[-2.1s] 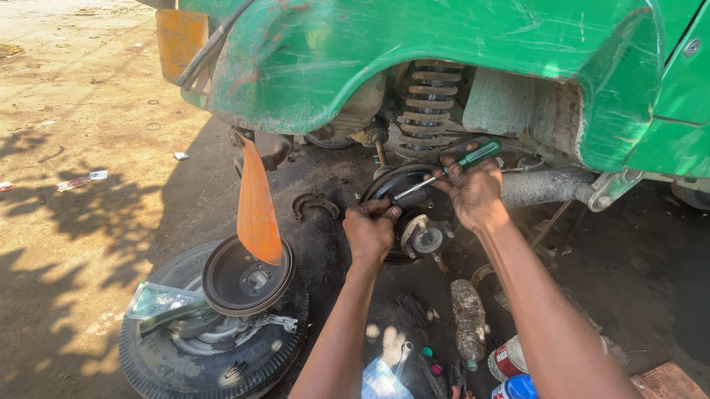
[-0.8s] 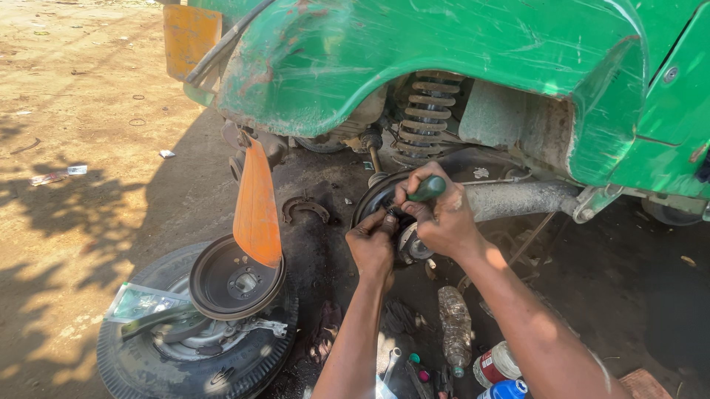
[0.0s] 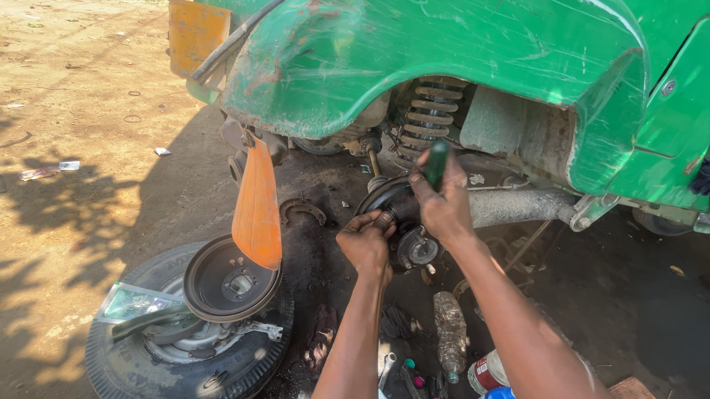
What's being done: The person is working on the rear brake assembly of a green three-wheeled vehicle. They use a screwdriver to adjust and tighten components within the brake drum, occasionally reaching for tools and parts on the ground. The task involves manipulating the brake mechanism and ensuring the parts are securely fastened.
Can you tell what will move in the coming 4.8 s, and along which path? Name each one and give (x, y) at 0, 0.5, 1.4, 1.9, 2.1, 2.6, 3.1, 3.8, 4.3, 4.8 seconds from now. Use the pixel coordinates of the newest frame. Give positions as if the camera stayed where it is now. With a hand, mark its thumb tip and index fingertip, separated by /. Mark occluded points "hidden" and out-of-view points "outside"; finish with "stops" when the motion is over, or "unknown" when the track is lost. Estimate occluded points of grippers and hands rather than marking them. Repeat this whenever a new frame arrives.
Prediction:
green-handled screwdriver: (428, 177) (402, 210) (390, 212) (384, 213) (384, 215) (385, 210) (379, 212) (375, 212) (395, 179) (403, 180)
left hand: (386, 215)/(383, 212) (379, 209)/(383, 210) (384, 224)/(384, 213) (383, 221)/(385, 206) (381, 221)/(385, 209) (386, 227)/(387, 204) (383, 228)/(383, 206) (375, 229)/(380, 207) (394, 221)/(386, 211) (393, 214)/(386, 201)
right hand: (410, 174)/(417, 165) (397, 227)/(397, 202) (382, 213)/(387, 199) (383, 213)/(380, 202) (384, 216)/(379, 199) (390, 216)/(385, 197) (385, 215)/(384, 197) (386, 221)/(393, 193) (387, 198)/(417, 195) (391, 195)/(420, 195)

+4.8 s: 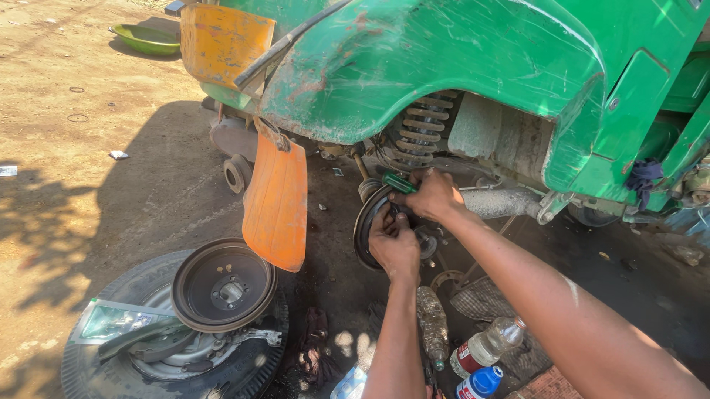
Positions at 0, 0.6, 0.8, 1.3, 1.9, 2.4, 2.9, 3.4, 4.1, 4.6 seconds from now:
green-handled screwdriver: (404, 185) (324, 258) (327, 258) (329, 253) (327, 272) (326, 283) (331, 270) (344, 242) (340, 257) (341, 241)
left hand: (401, 216)/(392, 205) (404, 217)/(393, 203) (406, 219)/(395, 202) (409, 226)/(396, 206) stops
right hand: (394, 199)/(418, 199) (343, 269)/(296, 259) (310, 283)/(312, 261) (306, 270)/(331, 266) (306, 293)/(332, 290) (309, 288)/(322, 288) (309, 281)/(323, 271) (319, 265)/(334, 264) (312, 275)/(331, 277) (311, 255)/(318, 249)

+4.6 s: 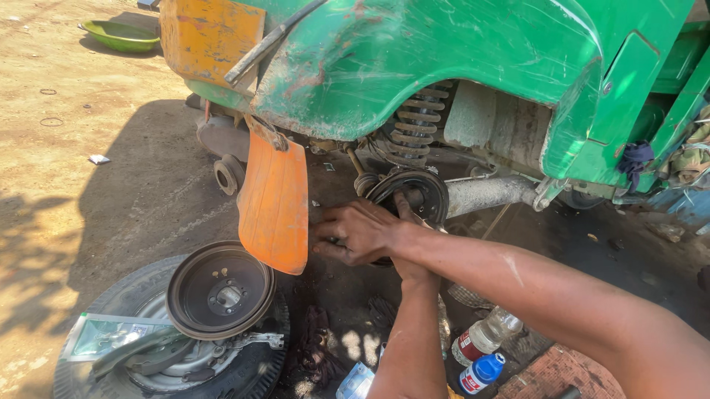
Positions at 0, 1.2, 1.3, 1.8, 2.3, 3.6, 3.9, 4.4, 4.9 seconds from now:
green-handled screwdriver: (344, 235) (336, 256) (342, 258) (345, 268) (357, 243) (342, 241) (338, 233) (475, 156) (461, 171)
left hand: (414, 216)/(402, 195) (417, 212)/(396, 191) (414, 211)/(393, 190) (417, 210)/(394, 188) (414, 249)/(394, 242) (315, 268)/(327, 269) (322, 266)/(330, 268) (405, 215)/(392, 192) (412, 217)/(400, 196)
right hand: (314, 250)/(320, 244) (319, 268)/(339, 268) (319, 276)/(338, 275) (325, 281)/(344, 280) (331, 284)/(345, 282) (321, 255)/(330, 248) (309, 243)/(328, 244) (476, 147)/(497, 129) (446, 175)/(462, 161)

